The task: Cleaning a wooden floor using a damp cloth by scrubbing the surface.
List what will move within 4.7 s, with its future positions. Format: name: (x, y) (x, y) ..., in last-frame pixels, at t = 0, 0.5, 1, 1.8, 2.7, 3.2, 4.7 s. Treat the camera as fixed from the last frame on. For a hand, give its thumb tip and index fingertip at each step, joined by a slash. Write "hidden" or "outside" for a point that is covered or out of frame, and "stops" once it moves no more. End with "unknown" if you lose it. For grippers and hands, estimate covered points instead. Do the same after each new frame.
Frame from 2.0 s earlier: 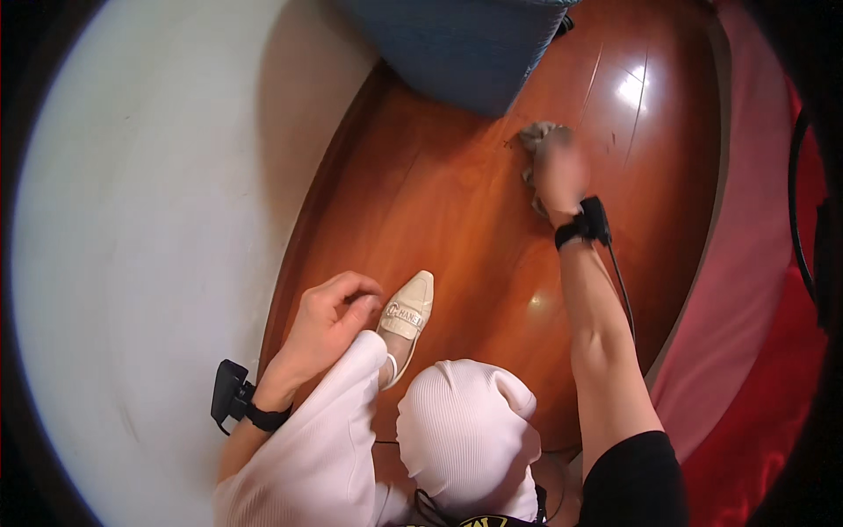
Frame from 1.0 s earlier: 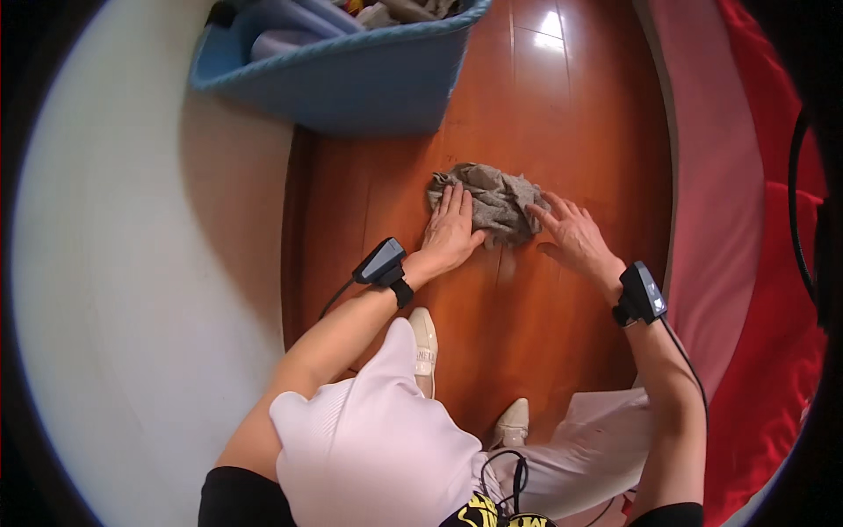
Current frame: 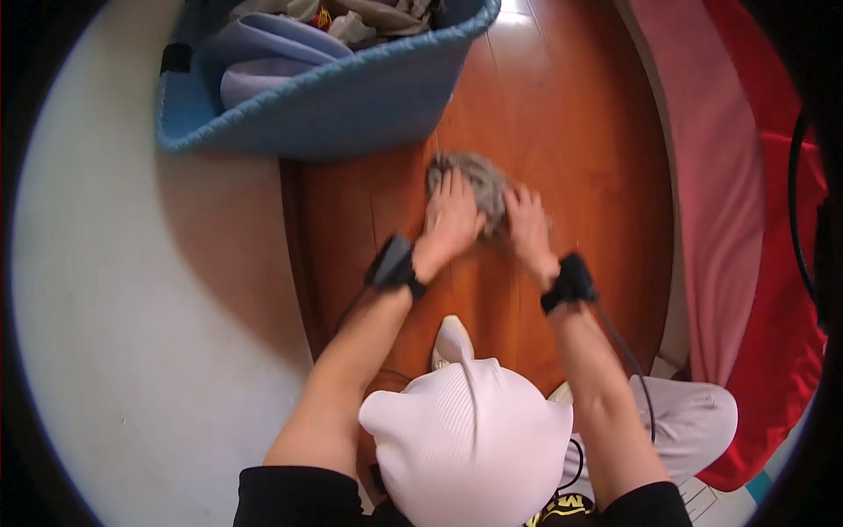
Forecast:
gray cleaning cloth: (477, 191) (466, 185) (469, 189) (465, 203) (475, 206) (481, 171) (479, 165)
left hand: (475, 217)/(458, 176) (462, 211)/(455, 171) (457, 215)/(450, 174) (454, 217)/(449, 174) (463, 222)/(459, 176) (468, 178)/(464, 140) (477, 165)/(459, 139)
right hand: (503, 217)/(500, 188) (492, 213)/(490, 195) (493, 210)/(491, 198) (490, 216)/(490, 209) (500, 220)/(501, 212) (502, 182)/(501, 178) (500, 174)/(502, 170)

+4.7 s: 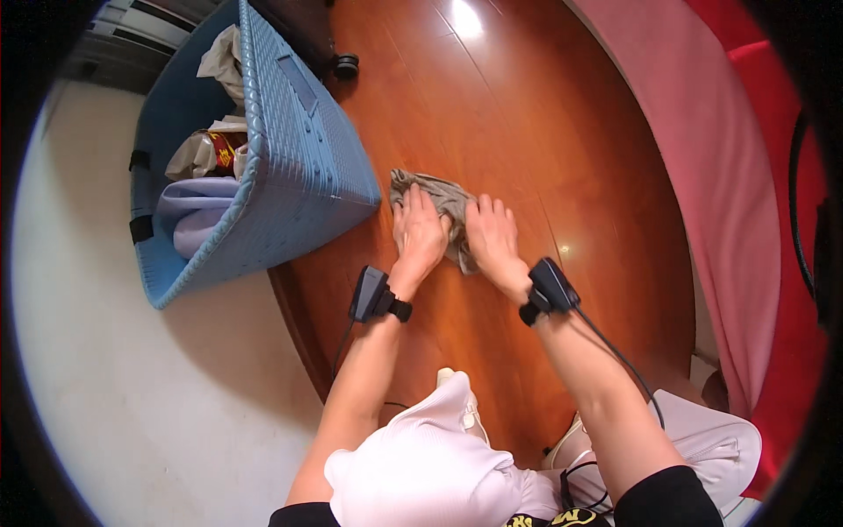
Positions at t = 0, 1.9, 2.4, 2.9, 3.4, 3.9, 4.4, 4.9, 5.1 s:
gray cleaning cloth: (447, 211) (479, 238) (464, 284) (449, 276) (463, 255) (488, 199) (554, 348) (585, 235) (580, 308)
left hand: (444, 211)/(421, 190) (475, 253)/(464, 213) (460, 305)/(446, 267) (446, 300)/(429, 264) (458, 285)/(445, 243) (468, 213)/(467, 179) (529, 370)/(546, 344) (557, 262)/(576, 234) (547, 331)/(569, 307)
right hand: (469, 214)/(470, 209) (503, 249)/(503, 244) (492, 288)/(481, 269) (482, 285)/(471, 266) (495, 272)/(485, 252) (514, 205)/(505, 192) (574, 361)/(569, 352) (613, 246)/(606, 223) (603, 330)/(606, 302)

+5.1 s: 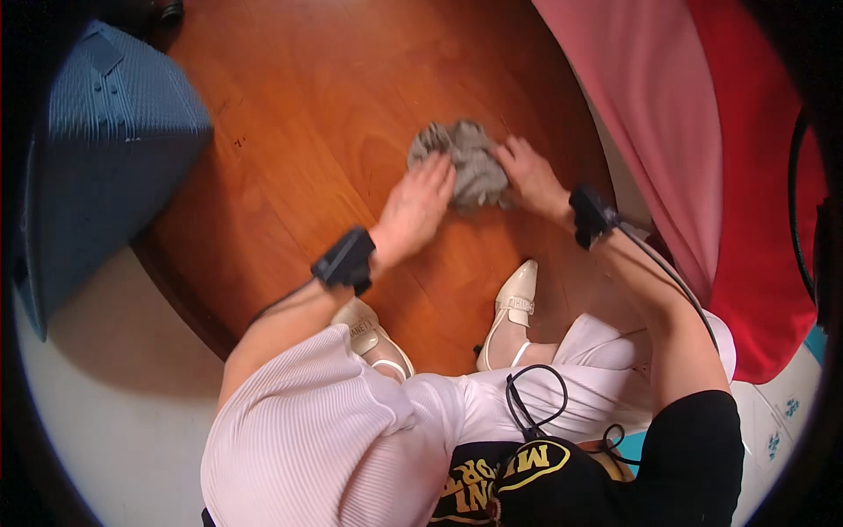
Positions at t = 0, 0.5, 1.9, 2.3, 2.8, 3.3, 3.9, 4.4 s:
gray cleaning cloth: (464, 165) (405, 190) (490, 161) (506, 149) (508, 153) (529, 140) (527, 160) (517, 184)
left hand: (433, 200)/(450, 166) (395, 218)/(387, 178) (473, 180)/(488, 156) (490, 159)/(503, 140) (490, 166)/(504, 139) (510, 151)/(526, 129) (507, 168)/(523, 153) (493, 185)/(513, 170)
right hand: (501, 183)/(492, 150) (434, 199)/(429, 188) (510, 204)/(505, 177) (520, 183)/(519, 160) (523, 180)/(520, 163) (551, 153)/(551, 139) (547, 184)/(549, 160) (530, 213)/(536, 188)

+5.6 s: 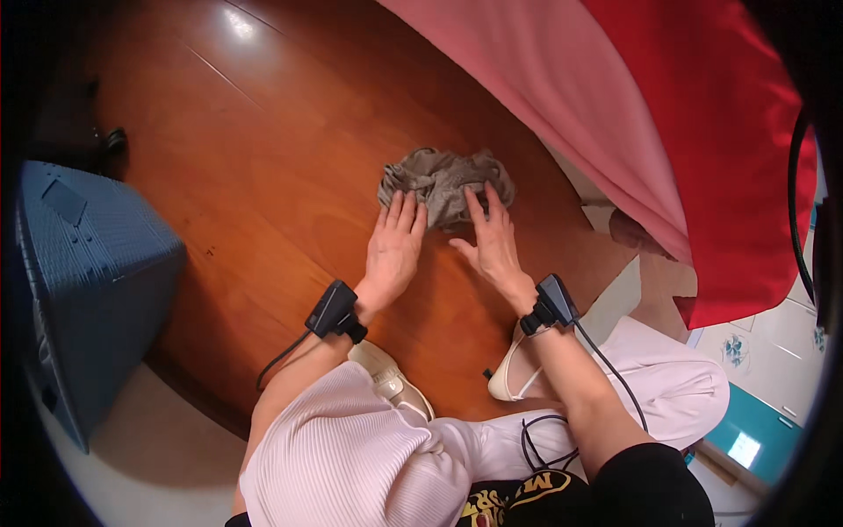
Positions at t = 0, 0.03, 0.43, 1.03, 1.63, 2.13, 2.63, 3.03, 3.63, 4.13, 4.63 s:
gray cleaning cloth: (445, 186) (444, 184) (432, 191) (438, 157) (269, 103) (291, 105) (319, 128) (329, 125) (324, 127) (326, 114) (315, 113)
left hand: (406, 239)/(421, 205) (406, 240)/(420, 206) (410, 240)/(418, 219) (398, 230)/(388, 200) (266, 198)/(246, 174) (279, 195)/(275, 178) (239, 413)/(235, 399) outside (241, 211)/(236, 203) (345, 179)/(341, 163) (343, 168)/(321, 164)
right hand: (456, 240)/(468, 190) (454, 236)/(465, 185) (463, 209)/(453, 175) (524, 140)/(469, 81) (362, 37)/(297, 8) (369, 55)/(330, 38) (336, 47)/(328, 38) (316, 54)/(315, 42) (321, 42)/(331, 41) (340, 22)/(344, 32) outside/(333, 2)

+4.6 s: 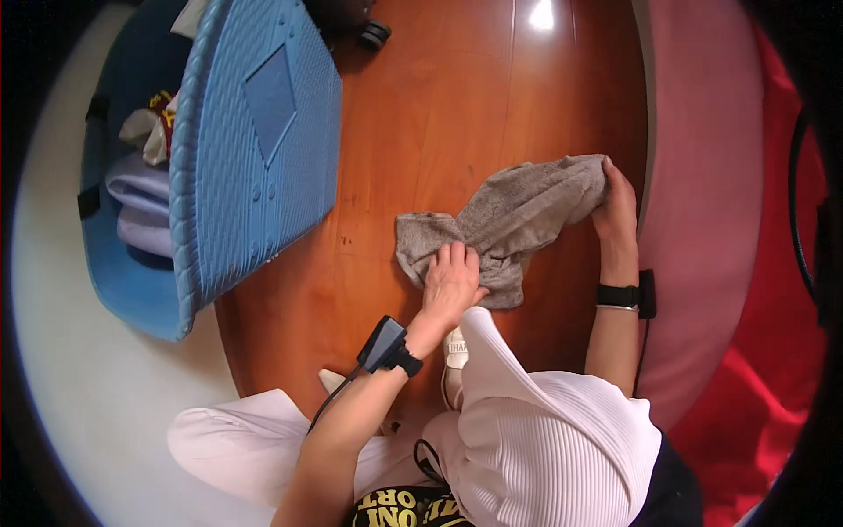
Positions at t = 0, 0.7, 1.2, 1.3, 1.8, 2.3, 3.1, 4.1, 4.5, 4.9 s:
gray cleaning cloth: (503, 227) (602, 203) (464, 193) (462, 207) (464, 232) (468, 232) (469, 239) stops
left hand: (481, 279)/(472, 262) (529, 255)/(530, 246) (433, 233)/(424, 196) (450, 267)/(448, 227) (445, 274)/(446, 233) (441, 280)/(446, 241) (444, 282)/(448, 245) unknown
right hand: (606, 159)/(591, 157) (696, 170)/(683, 156) (472, 172)/(469, 143) (468, 205)/(466, 177) (473, 223)/(476, 196) (467, 221)/(476, 199) (467, 223)/(478, 199) (460, 217)/(473, 190) (460, 216)/(473, 190) (462, 224)/(474, 200)

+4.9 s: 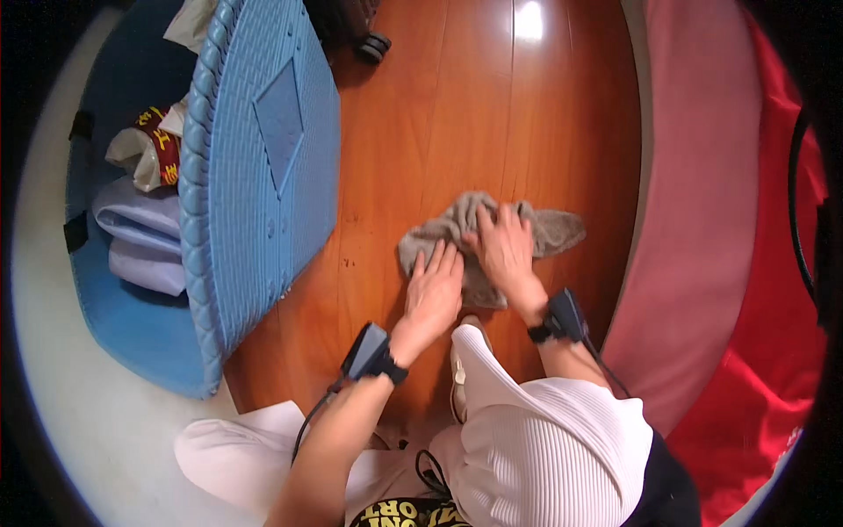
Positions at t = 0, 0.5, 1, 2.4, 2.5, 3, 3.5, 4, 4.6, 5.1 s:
gray cleaning cloth: (474, 248) (476, 253) (476, 248) (483, 252) (485, 257) (490, 249) (485, 255) (481, 270) stops
left hand: (451, 294)/(455, 255) (455, 295)/(459, 256) (464, 279)/(459, 236) (485, 290)/(473, 252) (486, 284)/(474, 247) (490, 271)/(481, 235) (479, 284)/(469, 246) (483, 294)/(472, 253) (484, 302)/(476, 261) (483, 297)/(473, 263)
right hand: (467, 232)/(480, 208) (472, 228)/(484, 203) (479, 199)/(487, 187) (481, 205)/(493, 203) (481, 198)/(493, 196) (482, 185)/(494, 186) (475, 202)/(483, 201) (471, 214)/(482, 213) stops

